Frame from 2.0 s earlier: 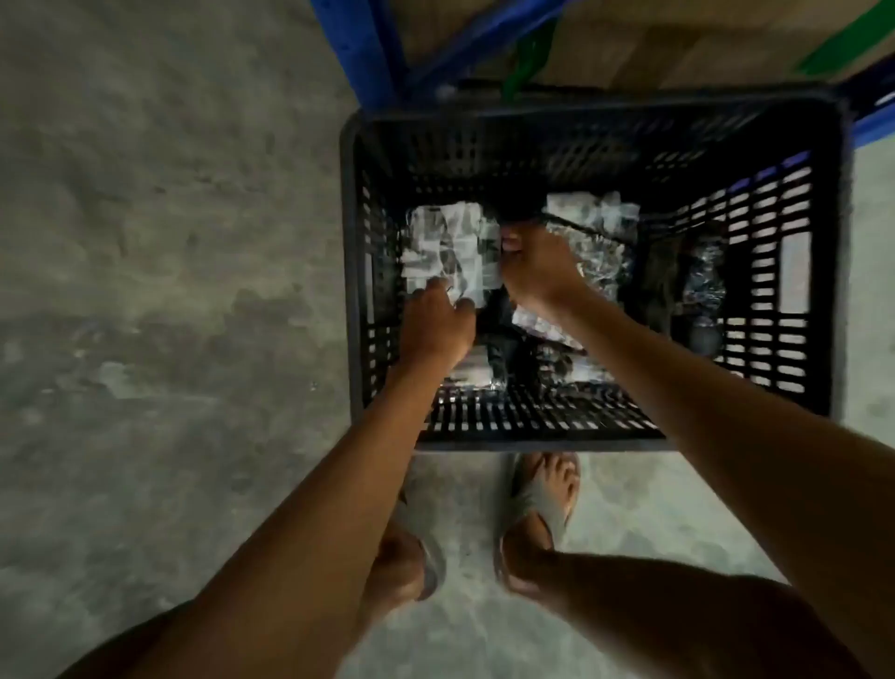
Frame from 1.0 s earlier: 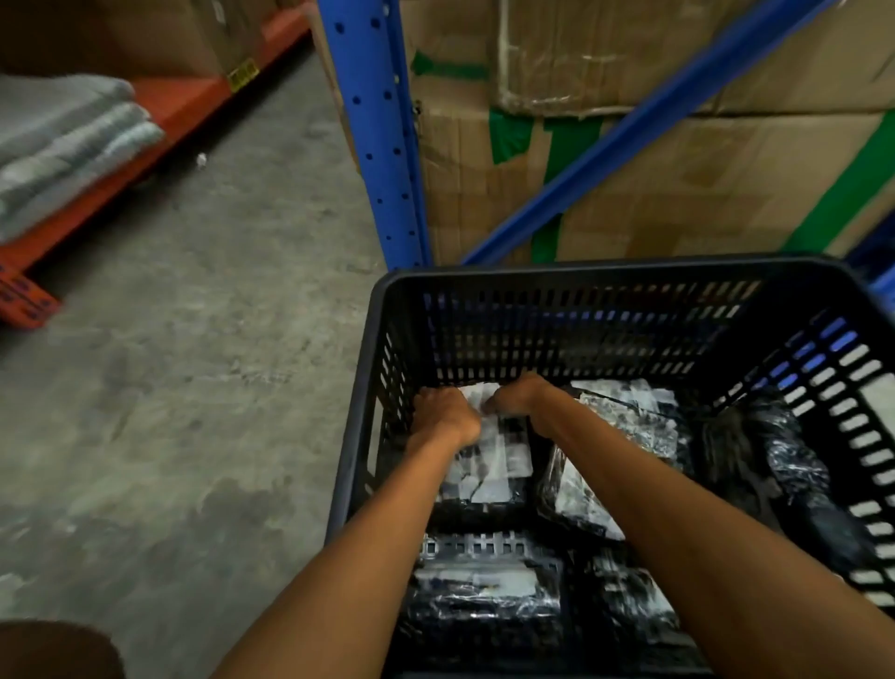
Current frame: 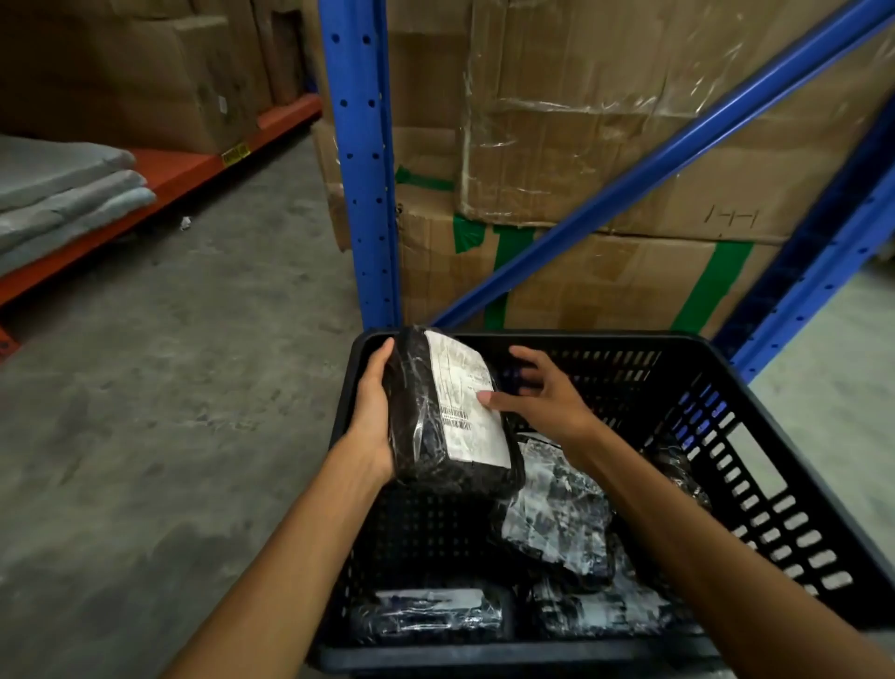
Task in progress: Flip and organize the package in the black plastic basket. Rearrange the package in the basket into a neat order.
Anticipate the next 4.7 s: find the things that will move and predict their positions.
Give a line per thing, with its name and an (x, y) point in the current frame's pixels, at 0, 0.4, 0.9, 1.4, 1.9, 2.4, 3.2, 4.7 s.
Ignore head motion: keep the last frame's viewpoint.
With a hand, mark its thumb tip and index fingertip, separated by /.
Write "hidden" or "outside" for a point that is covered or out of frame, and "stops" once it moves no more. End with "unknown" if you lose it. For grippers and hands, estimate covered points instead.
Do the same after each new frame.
black wrapped package with white label: (450, 412) (460, 406) (509, 431) (495, 435) (451, 458) (450, 465) (438, 490) (443, 560)
black wrapped package with barcode label: (557, 507) (557, 507) (557, 507) (557, 507) (557, 507) (557, 507) (557, 507) (563, 459)
left hand: (397, 339)/(449, 364) (387, 344)/(441, 358) (449, 370)/(476, 402) (451, 406)/(467, 422) (432, 486)/(426, 476) (438, 447)/(413, 471) (412, 522)/(399, 501) (483, 391)/(505, 428)
right hand: (479, 393)/(507, 354) (500, 431)/(484, 432) (527, 380)/(512, 381) (529, 379)/(513, 408) (461, 433)/(461, 424) (466, 433)/(483, 438) (440, 470)/(477, 440) (642, 394)/(618, 448)

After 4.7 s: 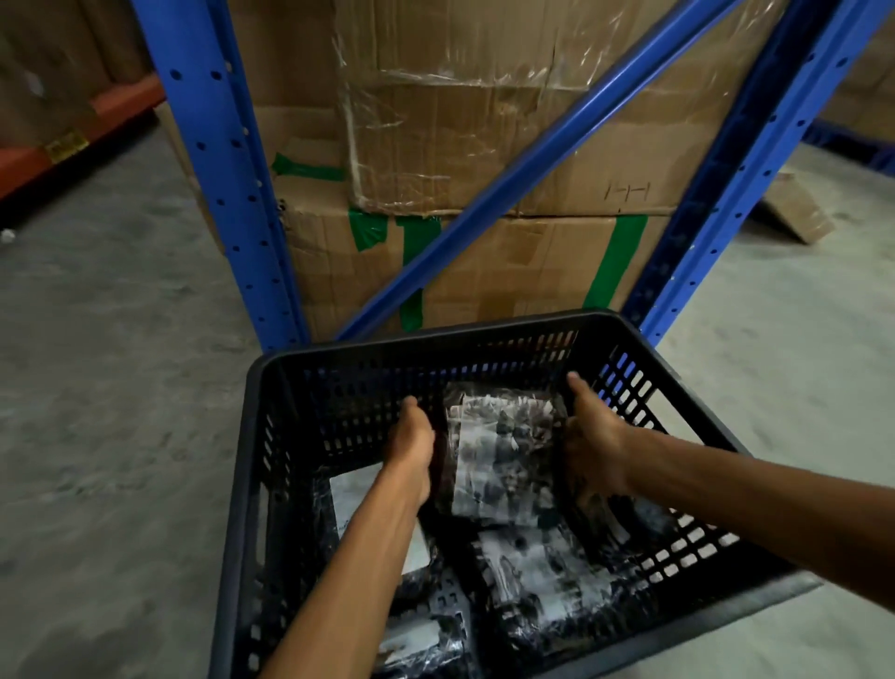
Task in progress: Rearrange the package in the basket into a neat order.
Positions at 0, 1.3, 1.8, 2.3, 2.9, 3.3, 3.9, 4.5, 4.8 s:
black wrapped package with barcode label: (501, 455) (377, 495) (373, 525) (406, 561) stops
black package in clear film with label: (420, 641) (420, 641) (420, 641) (404, 660) (441, 559) (443, 462) (374, 476) (359, 484) (359, 484)
left hand: (409, 400)/(438, 433) (342, 472)/(337, 461) (323, 483)/(331, 467) outside/(356, 655) (380, 512)/(388, 481) (364, 423)/(383, 431) (329, 460)/(284, 439) (499, 426)/(496, 429) (486, 452)/(452, 454)
right hand: (568, 378)/(551, 432) (407, 471)/(393, 463) (419, 486)/(424, 454) (471, 653)/(398, 621) (492, 478)/(455, 484) (482, 397)/(451, 425) (403, 448)/(413, 430) (533, 423)/(523, 430) (520, 419)/(515, 426)

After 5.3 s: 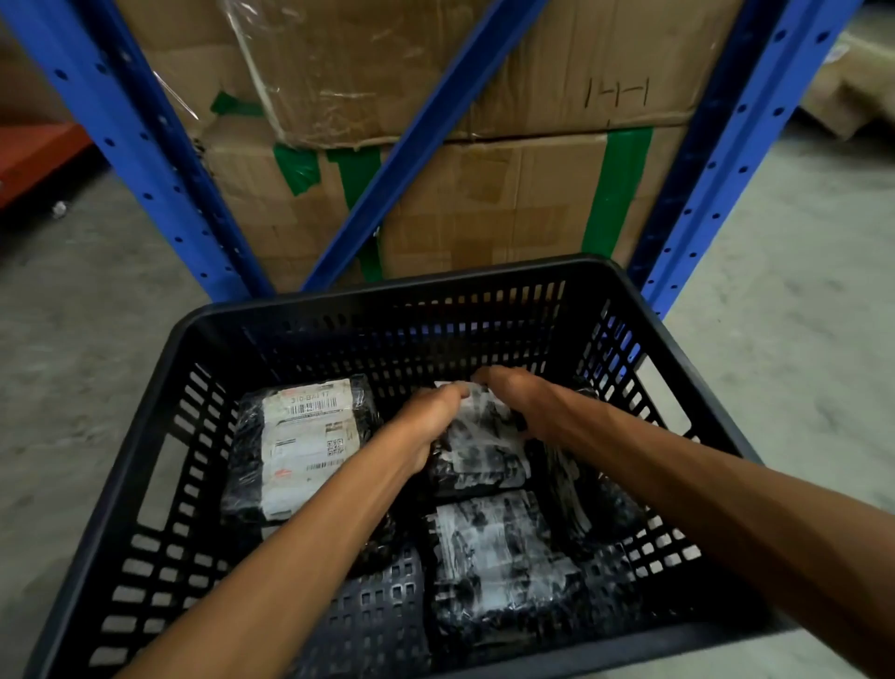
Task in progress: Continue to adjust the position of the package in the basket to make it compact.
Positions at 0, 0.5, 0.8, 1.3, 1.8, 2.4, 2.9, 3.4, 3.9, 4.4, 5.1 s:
black wrapped package with barcode label: (478, 438) (504, 409) (518, 405) (498, 391) (455, 403) (444, 359) (474, 423) (464, 428) (456, 442) (461, 502) (461, 502)
black wrapped package with large white label: (496, 560) (496, 560) (496, 560) (496, 560) (496, 560) (496, 560) (496, 560) (496, 560) (496, 560) (497, 563) (516, 551)
left hand: (463, 383)/(458, 393) (428, 386)/(463, 400) (449, 396)/(475, 414) (442, 376)/(445, 368) (337, 304)/(415, 356) (375, 330)/(400, 338) (416, 415)/(442, 424) (427, 447)/(422, 438) (436, 467)/(403, 407) (419, 582)/(413, 577) (445, 567)/(446, 538)
right hand: (479, 373)/(475, 385) (470, 355)/(505, 378) (492, 353)/(519, 368) (546, 326)/(515, 363) (517, 375)/(461, 319) (491, 289)/(517, 306) (504, 397)/(501, 406) (491, 397)/(511, 389) (490, 438)/(512, 389) (535, 537)/(556, 528) (502, 496)/(535, 532)

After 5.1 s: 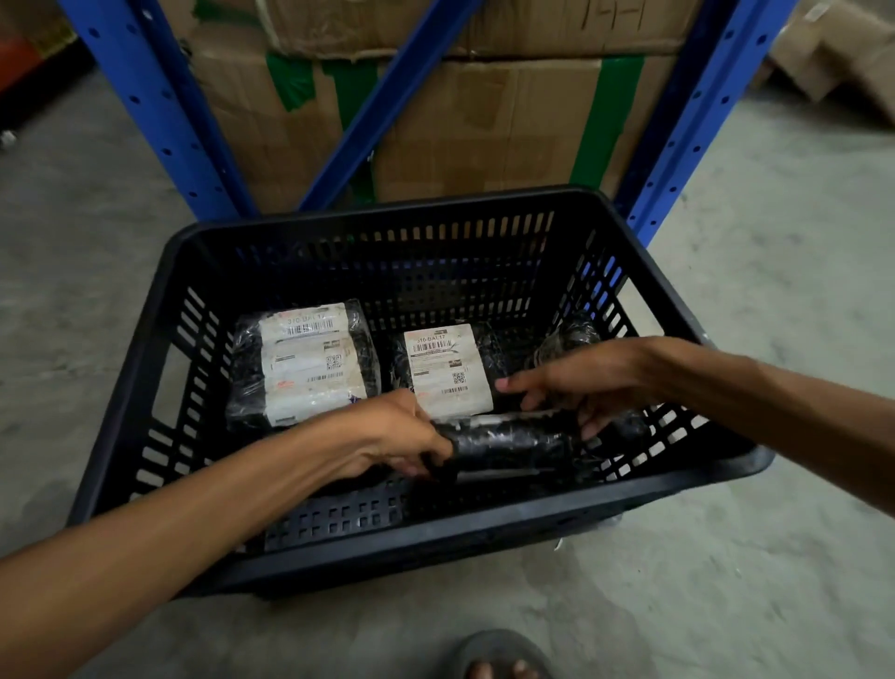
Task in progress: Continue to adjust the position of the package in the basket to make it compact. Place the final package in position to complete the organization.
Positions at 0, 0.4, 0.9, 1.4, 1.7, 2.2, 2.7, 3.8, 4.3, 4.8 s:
black wrapped package with large white label: (506, 445) (484, 308) (483, 341) (466, 346) (448, 350) (461, 341) stops
black wrapped package with smudged label: (580, 357) (580, 357) (580, 357) (580, 357) (580, 357) (580, 357) (573, 366) (471, 300) (481, 321) (495, 347)
left hand: (442, 462)/(442, 442) (450, 319)/(412, 282) (422, 293)/(435, 329) (448, 332)/(423, 341) (423, 344)/(377, 314) (545, 356)/(523, 344) (635, 391)/(580, 391) (428, 309)/(417, 277) (445, 313)/(413, 306) (456, 276)/(462, 306)
right hand: (496, 395)/(522, 431) (560, 291)/(539, 297) (481, 308)/(495, 303) (468, 335)/(481, 298) (448, 341)/(484, 314) (522, 268)/(519, 272) (540, 321)/(549, 326) (505, 253)/(503, 249) (496, 297)/(509, 267) (528, 327)/(464, 237)

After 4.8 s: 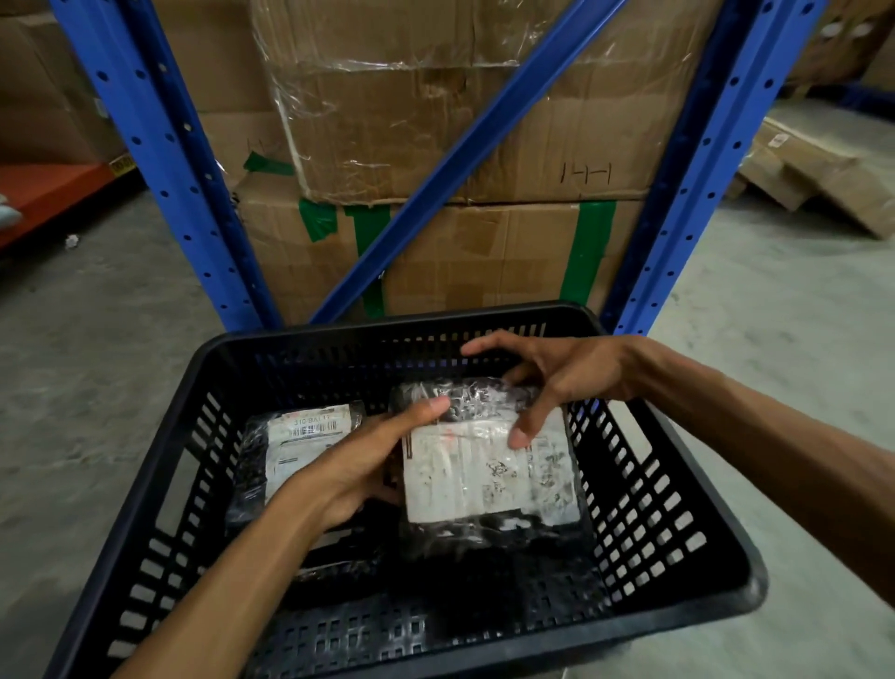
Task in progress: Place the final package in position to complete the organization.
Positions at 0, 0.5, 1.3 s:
black wrapped package with smudged label: (487, 462) (478, 399) (435, 414)
left hand: (449, 398)/(456, 418) (460, 431)/(449, 422) (454, 436)/(411, 396)
right hand: (516, 446)/(459, 355) (490, 366)/(541, 347) (459, 397)/(508, 370)

